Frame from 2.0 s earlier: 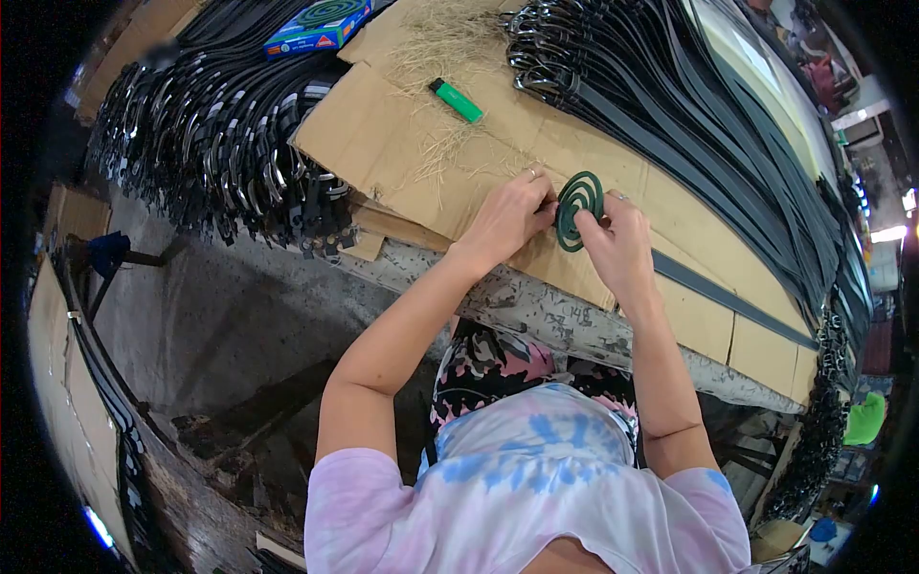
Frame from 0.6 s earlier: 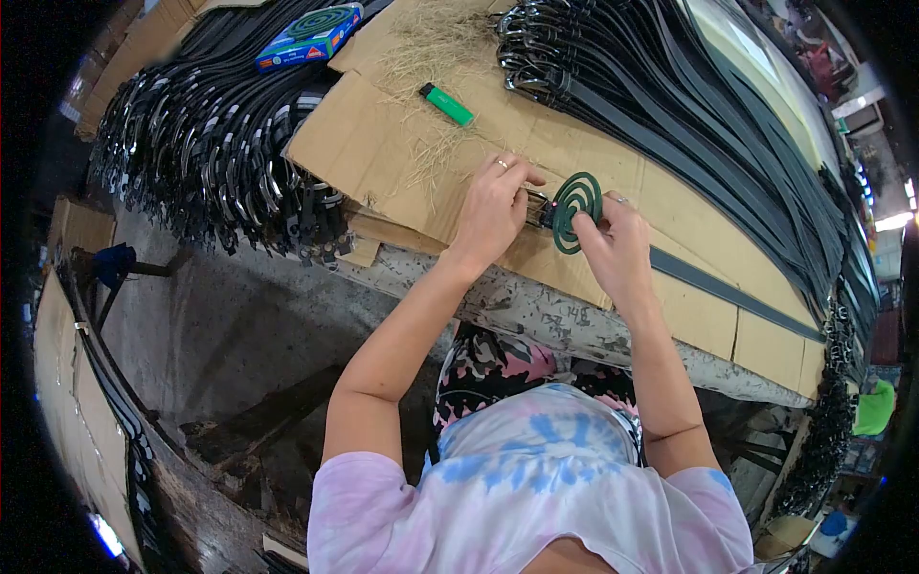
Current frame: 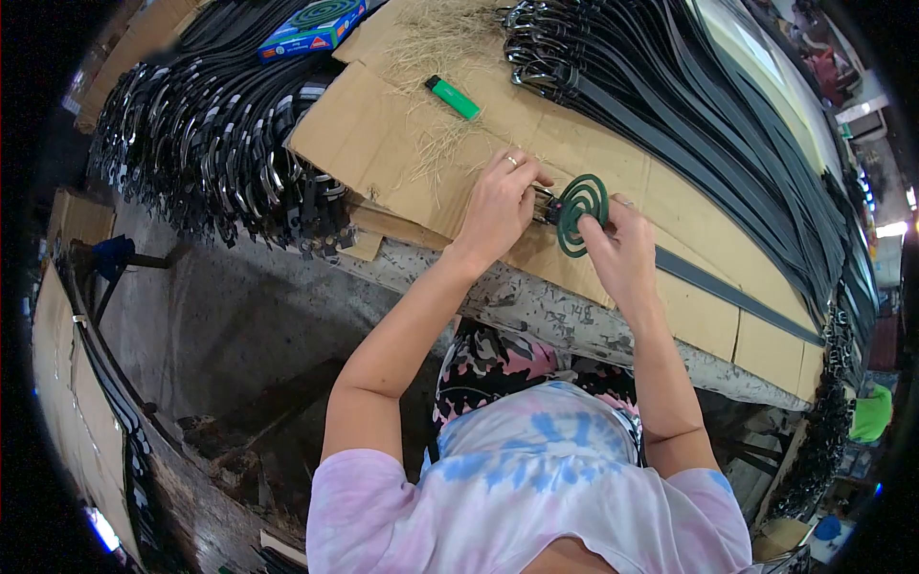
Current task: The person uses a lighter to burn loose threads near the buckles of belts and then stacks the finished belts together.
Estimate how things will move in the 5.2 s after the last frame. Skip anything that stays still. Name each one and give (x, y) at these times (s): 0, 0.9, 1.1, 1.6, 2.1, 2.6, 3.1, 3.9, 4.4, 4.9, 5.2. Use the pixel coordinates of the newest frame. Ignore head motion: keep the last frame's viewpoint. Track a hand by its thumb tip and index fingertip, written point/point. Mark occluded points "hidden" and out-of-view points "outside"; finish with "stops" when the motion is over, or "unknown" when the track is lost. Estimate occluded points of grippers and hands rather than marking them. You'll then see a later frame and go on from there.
green mosquito coil: (583, 215) (664, 206) (667, 205) (635, 202) (612, 201) (593, 198) (630, 210) (618, 230) (615, 233) (614, 208) (615, 208)
black belt with buckle: (688, 273) (707, 281) (716, 275) (720, 260) stops
left hand: (523, 186)/(542, 180) (550, 212)/(555, 198) (562, 189)/(557, 180) (561, 186)/(563, 174) (555, 174)/(549, 175) (553, 168)/(547, 173) (564, 205)/(572, 186) (569, 201)/(567, 196) (569, 195)/(563, 190) (568, 189)/(559, 186) (565, 189)/(557, 185)
right hand: (586, 218)/(596, 231) (672, 216)/(666, 220) (677, 213)/(666, 209) (646, 207)/(633, 204) (624, 206)/(613, 204) (605, 204)/(600, 209) (641, 217)/(630, 214) (625, 241)/(619, 231) (622, 238)/(616, 231) (625, 215)/(618, 214) (626, 215)/(617, 214)

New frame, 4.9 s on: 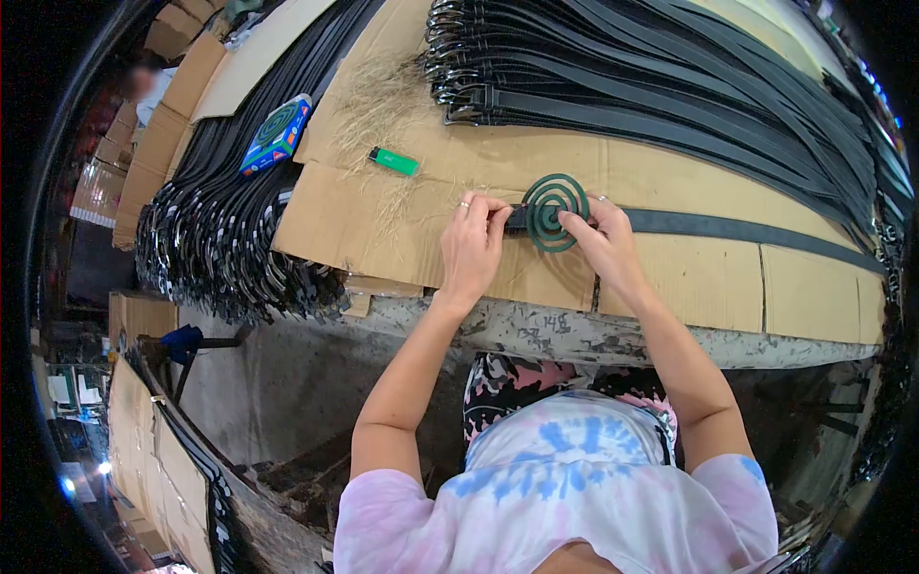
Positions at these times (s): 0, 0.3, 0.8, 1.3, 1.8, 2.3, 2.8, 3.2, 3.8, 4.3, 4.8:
green mosquito coil: (554, 212) (554, 212) (541, 229) (570, 207) (547, 219) (558, 214) (568, 210) (566, 212) (557, 216) (561, 213) (563, 212)
left hand: (505, 210)/(497, 209) (503, 210)/(495, 209) (493, 214)/(488, 215) (493, 225)/(493, 207) (495, 221)/(491, 217) (463, 206)/(464, 195) (495, 228)/(480, 213) (502, 227)/(497, 213) (498, 218)/(493, 217) (498, 219)/(493, 215) (504, 222)/(503, 213)
right hand: (565, 216)/(563, 215) (565, 216)/(563, 216) (552, 234)/(548, 229) (580, 213)/(571, 214) (559, 227)/(551, 220) (566, 223)/(557, 216) (578, 215)/(566, 209) (577, 217)/(565, 211) stops

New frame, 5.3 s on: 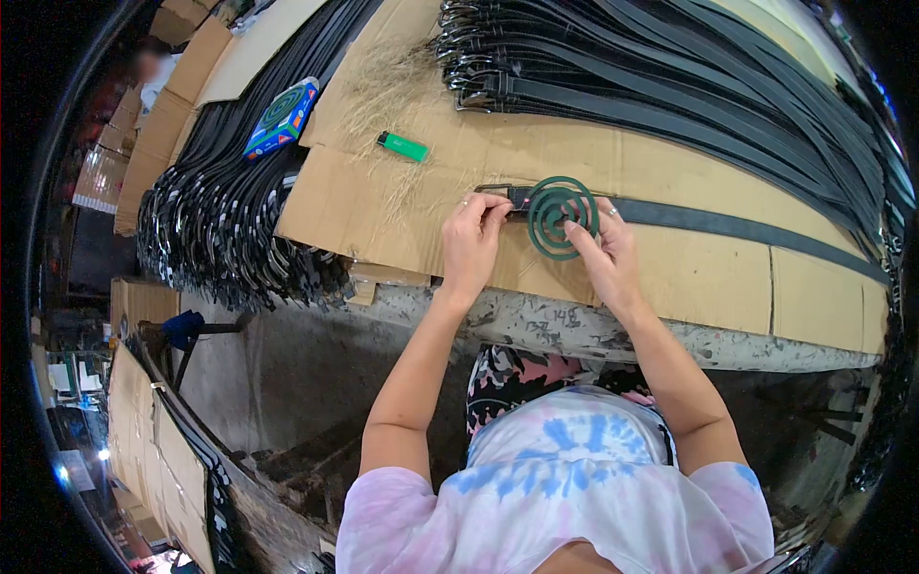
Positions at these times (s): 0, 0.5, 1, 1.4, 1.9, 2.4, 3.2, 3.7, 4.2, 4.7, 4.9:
green mosquito coil: (561, 218) (547, 221) (546, 223) (547, 221) (569, 208) (579, 204) (549, 222) (579, 204) (680, 191) hidden hidden
black belt with buckle: (689, 218) (686, 217) (685, 217) (683, 216) (681, 216) (685, 217) (681, 215) (690, 216) (712, 232) (629, 207) (653, 190)
left hand: (503, 206)/(502, 205) (502, 204)/(502, 202) (503, 204)/(502, 205) (504, 202)/(501, 203) (464, 189)/(462, 181) (527, 205)/(522, 191) (464, 196)/(469, 176) (491, 225)/(509, 215) (532, 208)/(535, 187) (459, 251)/(453, 202) unknown
right hand: (571, 224)/(563, 215) (556, 228)/(551, 218) (556, 231)/(551, 220) (556, 229)/(552, 217) (578, 217)/(572, 208) (588, 211)/(580, 206) (559, 228)/(554, 217) (589, 211)/(580, 204) (701, 215)/(681, 197) (866, 225)/(862, 206) unknown

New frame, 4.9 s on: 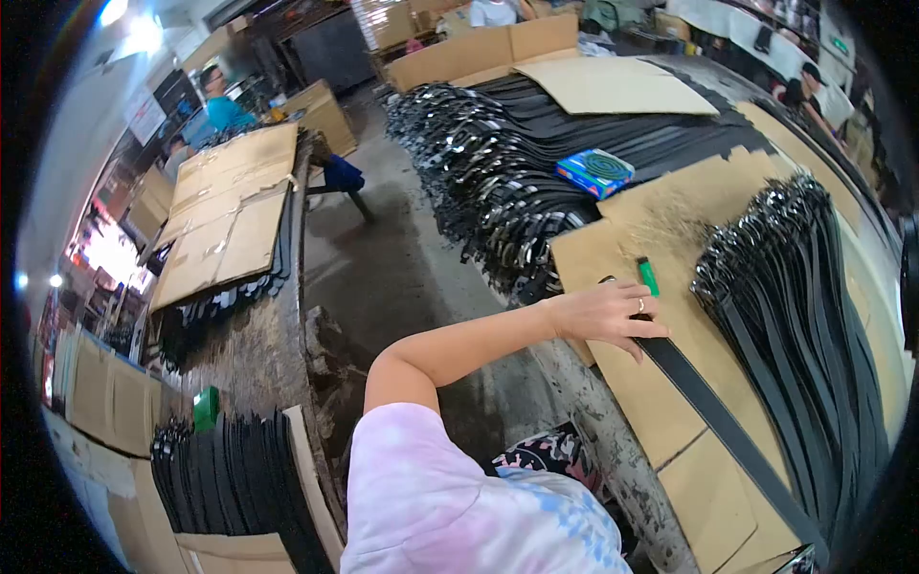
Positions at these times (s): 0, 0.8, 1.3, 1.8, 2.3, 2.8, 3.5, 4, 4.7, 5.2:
green mosquito coil: hidden hidden hidden (798, 545) (790, 546) (785, 559) stops
green lighter: (648, 277) (648, 277) (648, 277) (647, 281) (679, 276) (752, 424) stops
black belt with buckle: (742, 429) (845, 421) (796, 422) (824, 412) (824, 412) (824, 412) (824, 412) (824, 412) hidden hidden

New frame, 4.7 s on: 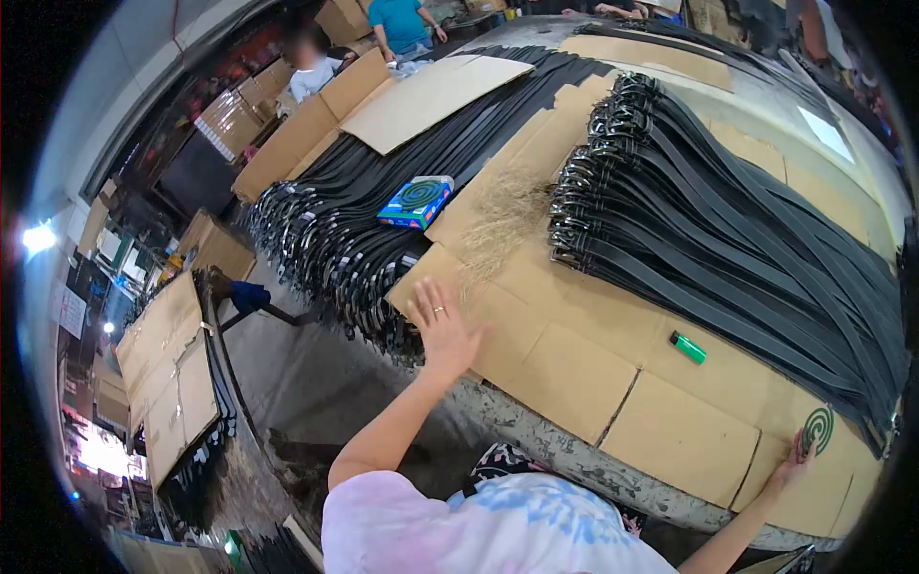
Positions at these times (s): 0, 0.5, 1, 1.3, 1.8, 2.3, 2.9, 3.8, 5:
green lighter: (688, 347) (688, 347) (688, 347) (688, 347) (690, 352) (592, 301) (497, 248) hidden hidden
left hand: (492, 325)/(447, 284) (514, 293)/(471, 254) (521, 239)/(483, 209) (567, 251)/(549, 212) (676, 366)/(695, 346) (578, 312)/(592, 295) (478, 253)/(483, 237) (678, 471)/(709, 459) (677, 466)/(708, 455)

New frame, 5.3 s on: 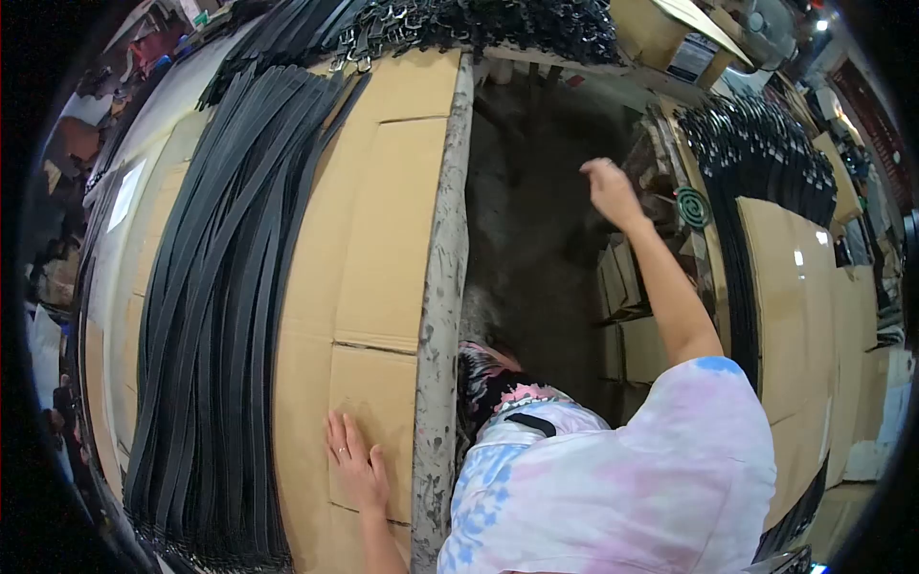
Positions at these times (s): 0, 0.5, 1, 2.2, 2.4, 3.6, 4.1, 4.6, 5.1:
left hand: (378, 443)/(346, 416) (355, 435)/(325, 419) (355, 436)/(323, 419) (302, 210)/(283, 209) (340, 78)/(329, 59) (381, 15)/(372, 10) (380, 8)/(367, 9) (367, 19)/(355, 19) (370, 22)/(358, 23)
right hand: (594, 173)/(586, 167) (578, 443)/(577, 442) (610, 395)/(607, 400) outside outside outside outside outside outside

